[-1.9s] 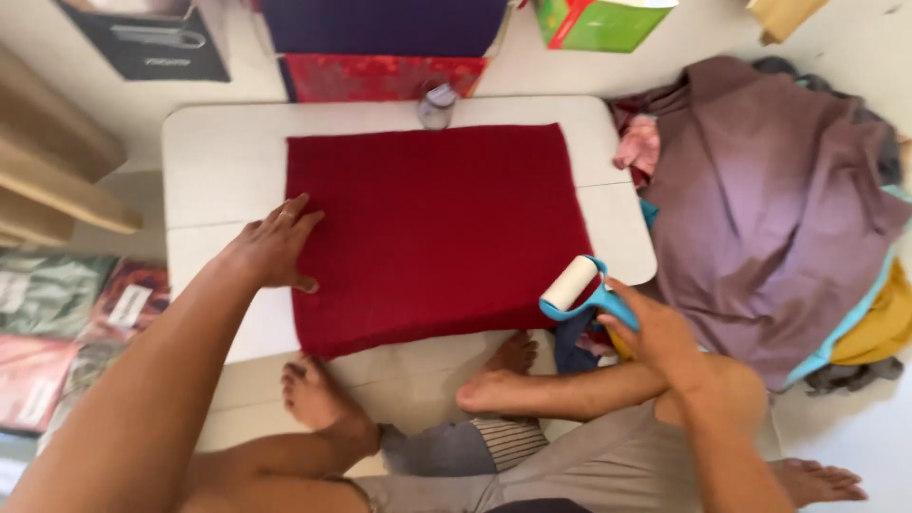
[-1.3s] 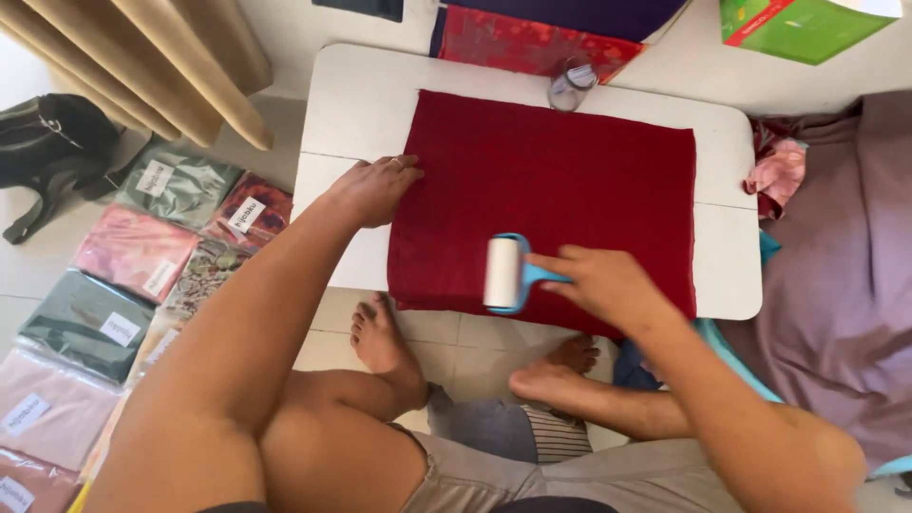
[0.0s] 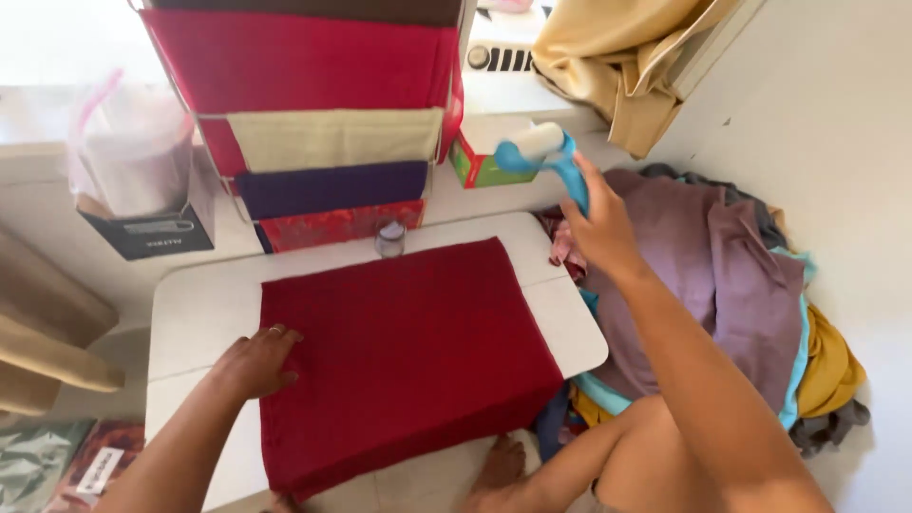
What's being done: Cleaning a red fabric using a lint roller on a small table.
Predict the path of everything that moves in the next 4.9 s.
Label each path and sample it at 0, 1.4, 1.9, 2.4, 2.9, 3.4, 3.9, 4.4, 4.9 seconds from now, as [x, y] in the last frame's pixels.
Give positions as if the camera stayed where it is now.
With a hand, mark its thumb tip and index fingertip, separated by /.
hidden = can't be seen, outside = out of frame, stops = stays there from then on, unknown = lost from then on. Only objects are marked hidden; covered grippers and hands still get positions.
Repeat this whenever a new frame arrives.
red fabric: [402, 359] [409, 353] [411, 366] [415, 379] [415, 374] [413, 387] [409, 395] [398, 356] [396, 350]
blue lint roller: [546, 155] [534, 173] stops
left hand: [291, 376]/[292, 337] [278, 298]/[283, 282] [265, 338]/[274, 326] [270, 436]/[280, 427] [295, 415]/[284, 401] [285, 375]/[287, 355] [271, 363]/[272, 358] [263, 293]/[271, 273] [331, 315]/[314, 284]
right hand: [562, 211]/[570, 161] [481, 257]/[472, 245] [516, 284]/[509, 276] [553, 357]/[544, 350] [527, 359]/[533, 343] [512, 318]/[502, 303] [506, 308]/[503, 305] [483, 256]/[475, 238] [448, 295]/[446, 256]

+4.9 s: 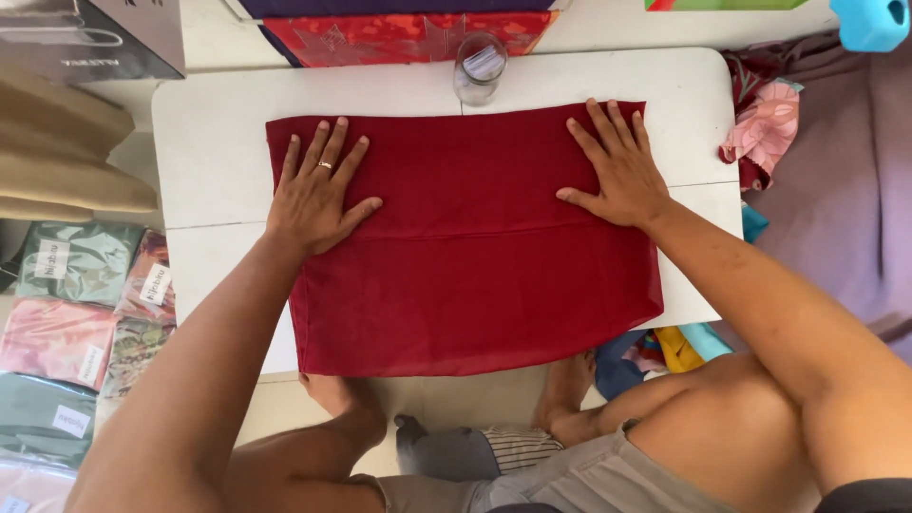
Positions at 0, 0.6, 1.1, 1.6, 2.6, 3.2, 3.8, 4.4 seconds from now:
red fabric: [467, 239] [467, 237] [448, 235] [451, 229] [478, 239] [464, 239] [457, 225] [470, 240]
left hand: [382, 198]/[362, 140] [379, 208]/[360, 146] [385, 239]/[378, 171] [576, 344]/[588, 294] [620, 301]/[610, 293] [661, 357]/[647, 348] [629, 300]/[599, 292] [629, 300]/[633, 281]
right hand: [557, 191]/[569, 120] [562, 196]/[578, 114] [627, 260]/[645, 198] [657, 317]/[656, 267] [632, 301]/[669, 275] [658, 288]/[658, 280] [669, 289]/[666, 282] [648, 310]/[662, 304]

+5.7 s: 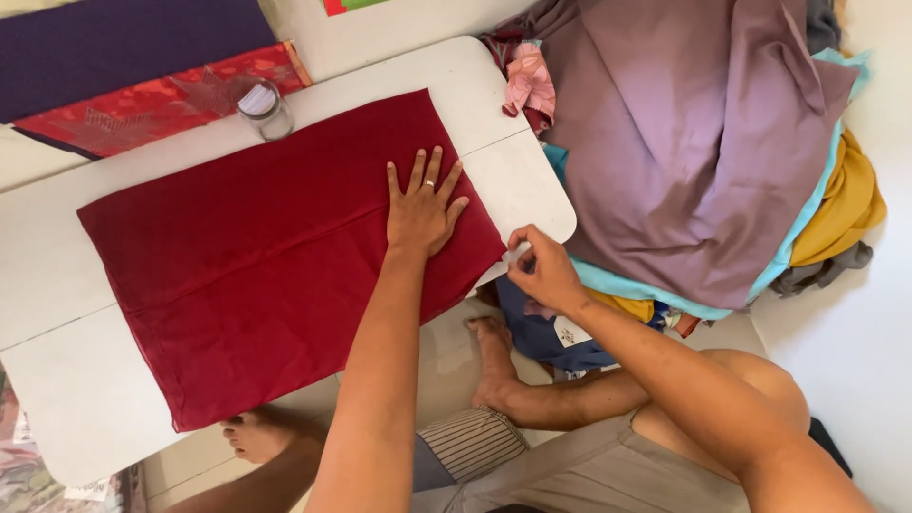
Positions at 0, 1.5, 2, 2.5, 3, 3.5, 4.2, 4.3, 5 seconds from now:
left hand: [465, 195]/[458, 166] [480, 216]/[462, 178] [461, 263]/[456, 257] [477, 270]/[475, 265] [488, 284]/[487, 279] [475, 302]/[465, 269] [460, 265]/[467, 238] [460, 267]/[466, 238] [364, 316]/[379, 306]
right hand: [511, 267]/[510, 247] [507, 258]/[506, 250] [515, 248]/[503, 242] [498, 286]/[498, 238] [493, 263]/[507, 264] [506, 263]/[509, 256] [510, 263]/[513, 256] [514, 262]/[516, 255] [520, 276]/[519, 265]

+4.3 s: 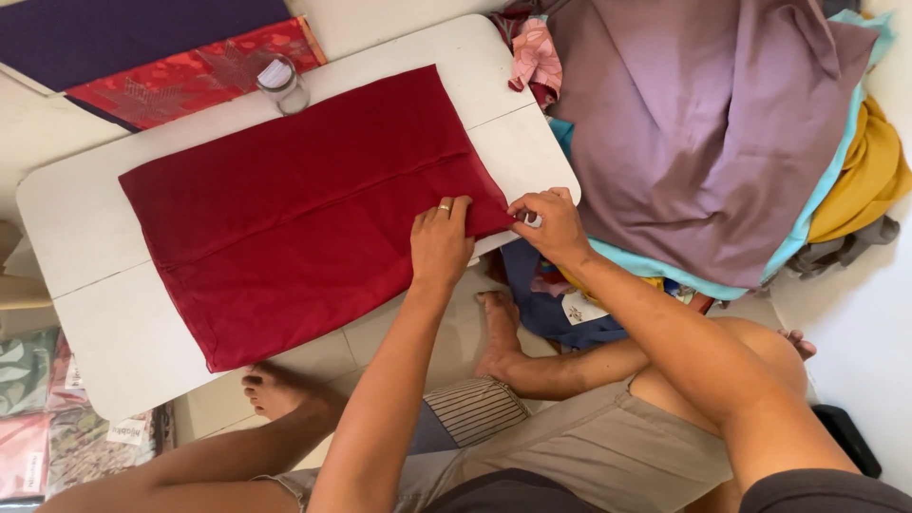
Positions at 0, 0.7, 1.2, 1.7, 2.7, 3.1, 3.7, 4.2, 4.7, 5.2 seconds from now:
red fabric: [314, 215] [316, 212] [326, 214] [326, 213] [331, 228] [315, 231] stops
blue lint roller: hidden hidden hidden hidden outside outside [448, 117] [419, 89] [415, 87] [453, 178]
left hand: [460, 231]/[465, 201] [368, 273]/[382, 263] [235, 343]/[240, 336] [240, 337]/[227, 331] [185, 315]/[166, 279] [231, 291]/[221, 250] [234, 255]/[227, 225] [240, 266]/[227, 242] stops
right hand: [510, 223]/[511, 215] [517, 238]/[515, 227] [515, 238]/[513, 228] [491, 226]/[510, 221] [443, 168]/[445, 155] outside [486, 131]/[479, 101] [442, 107]/[441, 87] [440, 109]/[437, 88] [474, 173]/[475, 156]

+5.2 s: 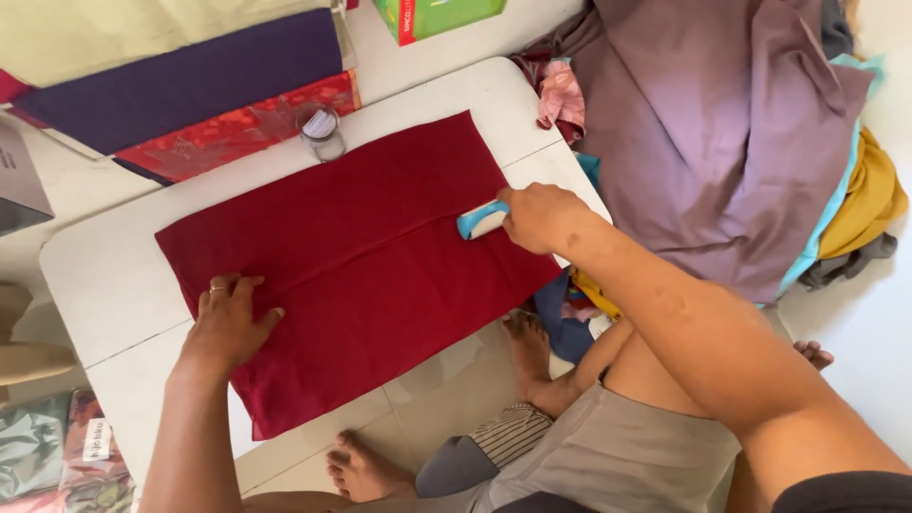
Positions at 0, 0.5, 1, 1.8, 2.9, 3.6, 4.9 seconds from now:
blue lint roller: [487, 218] [495, 216] [505, 258] [418, 306] [332, 350] [406, 261] [500, 235]
left hand: [273, 314]/[257, 286] [278, 331]/[254, 283] [273, 344]/[257, 289] [286, 392]/[263, 310] [214, 390]/[186, 359] [213, 361]/[213, 333] [253, 374]/[236, 329]
right hand: [511, 214]/[507, 197] [517, 233]/[513, 212] [531, 258]/[530, 244] [456, 298]/[431, 287] [366, 346]/[341, 342] [429, 251]/[414, 245] [537, 228]/[512, 221]

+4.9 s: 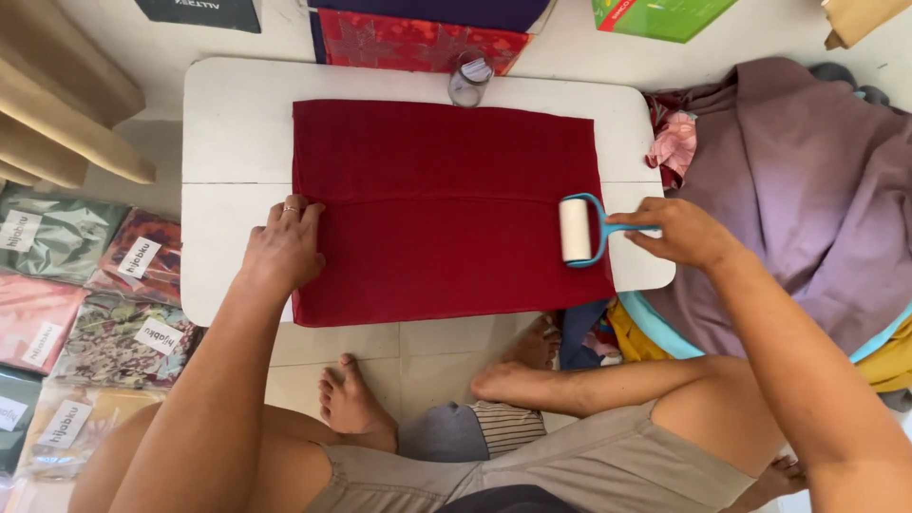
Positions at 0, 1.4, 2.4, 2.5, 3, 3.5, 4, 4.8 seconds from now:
blue lint roller: [591, 229] [416, 159] [460, 133] [427, 128] [338, 123] [505, 139] [605, 148] [583, 162]
left hand: [313, 258]/[313, 213] [319, 226]/[318, 185] [321, 205]/[313, 179] [321, 200]/[313, 174] [306, 190]/[297, 128] [322, 210]/[314, 182] [325, 206]/[318, 180] [325, 215]/[320, 186]
right hand: [626, 236]/[608, 222] [453, 164]/[431, 148] [496, 135]/[478, 123] [460, 130]/[444, 119] [380, 132]/[355, 113] [542, 145]/[523, 130] [638, 161]/[625, 142] [594, 185]/[597, 169]

